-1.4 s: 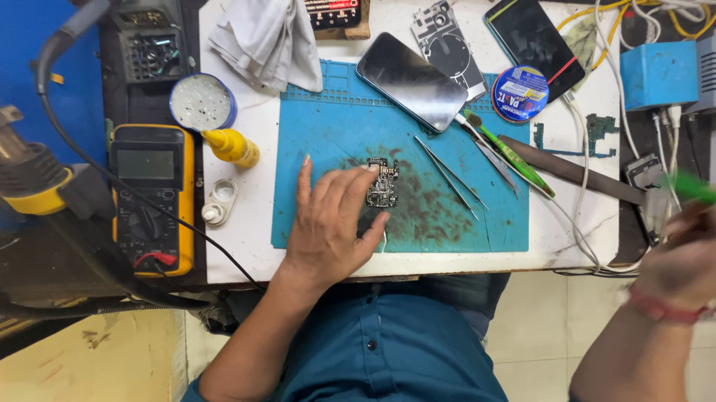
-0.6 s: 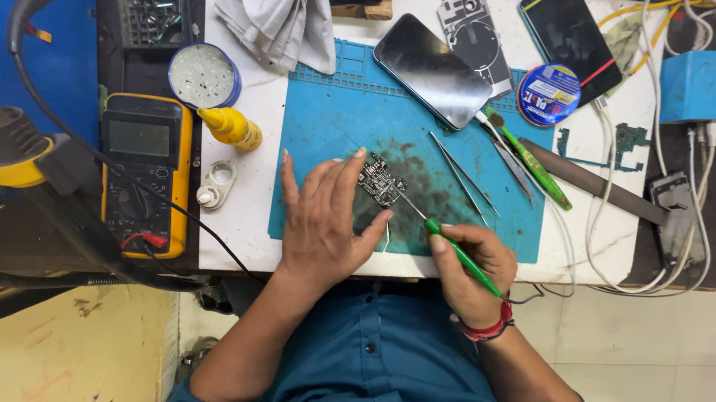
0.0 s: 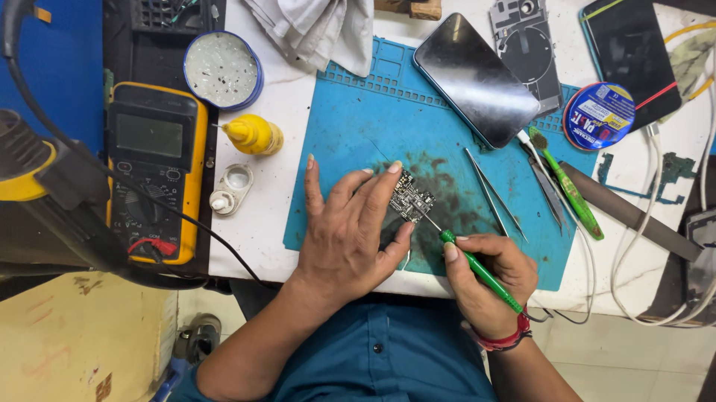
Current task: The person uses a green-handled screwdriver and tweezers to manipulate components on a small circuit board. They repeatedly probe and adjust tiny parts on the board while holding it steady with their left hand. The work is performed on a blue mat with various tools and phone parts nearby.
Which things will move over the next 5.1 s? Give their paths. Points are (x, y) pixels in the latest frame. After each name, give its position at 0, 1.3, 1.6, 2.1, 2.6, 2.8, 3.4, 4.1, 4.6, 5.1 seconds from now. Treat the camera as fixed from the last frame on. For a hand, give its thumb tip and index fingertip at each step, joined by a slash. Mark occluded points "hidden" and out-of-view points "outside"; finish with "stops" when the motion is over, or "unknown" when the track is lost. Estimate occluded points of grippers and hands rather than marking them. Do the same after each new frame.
right hand: (453, 248)/(462, 242) (451, 248)/(459, 240) (451, 247)/(460, 240) (452, 248)/(460, 241) (452, 247)/(460, 240) (452, 247)/(460, 240) (450, 247)/(458, 240) (469, 244)/(479, 236) (448, 239)/(456, 233) (448, 240)/(454, 234)

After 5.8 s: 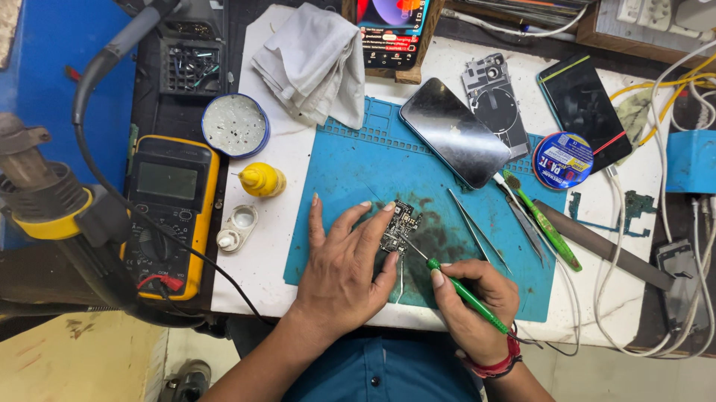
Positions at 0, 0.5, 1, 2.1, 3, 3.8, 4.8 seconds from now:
green-handled corded screwdriver-like tool: (454, 285) (455, 282) (464, 282) (456, 285) (456, 284) (457, 284) (482, 264)
right hand: (439, 274)/(446, 266) (440, 274)/(447, 266) (451, 276)/(457, 266) (440, 275)/(446, 268) (439, 275)/(445, 268) (441, 276)/(447, 270) (465, 267)/(469, 244)

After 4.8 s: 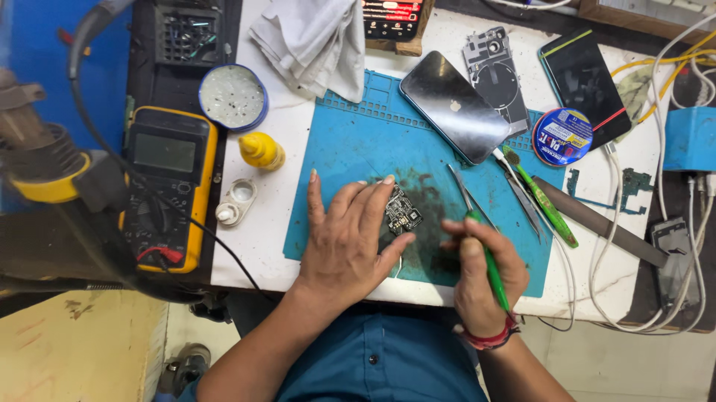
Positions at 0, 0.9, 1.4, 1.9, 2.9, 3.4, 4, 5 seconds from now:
green-handled corded screwdriver-like tool: (483, 240) (513, 221) (534, 208) (472, 245) (469, 248) (460, 254) stops
left hand: (409, 239)/(386, 179) (398, 246)/(381, 187) (399, 243)/(383, 185) (378, 144)/(390, 105) (400, 241)/(384, 172) (398, 238)/(384, 171) stops

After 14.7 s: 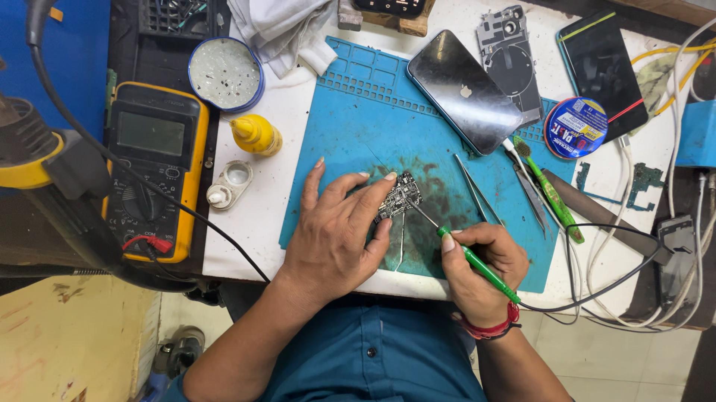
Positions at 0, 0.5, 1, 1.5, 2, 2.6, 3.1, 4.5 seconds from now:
left hand: (386, 225)/(390, 175) (386, 224)/(389, 176) (379, 223)/(391, 177) (397, 233)/(389, 183) (388, 227)/(394, 196) stops

